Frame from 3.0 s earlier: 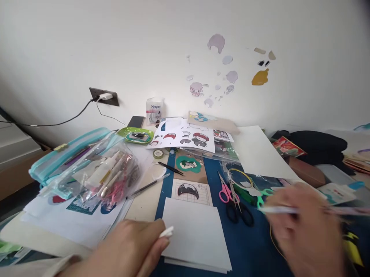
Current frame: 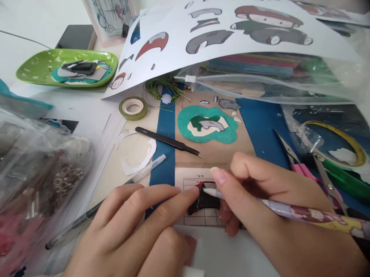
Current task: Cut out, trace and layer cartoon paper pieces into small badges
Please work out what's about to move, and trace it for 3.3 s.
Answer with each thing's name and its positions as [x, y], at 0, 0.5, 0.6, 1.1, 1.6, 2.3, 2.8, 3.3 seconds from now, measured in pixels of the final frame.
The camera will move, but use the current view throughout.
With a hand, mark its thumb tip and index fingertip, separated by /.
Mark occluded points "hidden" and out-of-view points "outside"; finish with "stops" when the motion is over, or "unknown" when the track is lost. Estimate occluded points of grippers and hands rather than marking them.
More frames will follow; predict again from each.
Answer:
purple patterned pen: [286, 210] [287, 210] [289, 206] [291, 208] [275, 205] [357, 234] hidden hidden
black and red paper cutout: hidden hidden hidden [203, 193] [200, 194] [213, 207] [197, 203] [196, 206]
right hand: [210, 171]/[236, 214] [211, 172]/[239, 212] [217, 167]/[241, 213] [217, 169]/[247, 208] [212, 164]/[236, 210] [236, 163]/[255, 195] [235, 163]/[257, 202] [232, 172]/[244, 202]

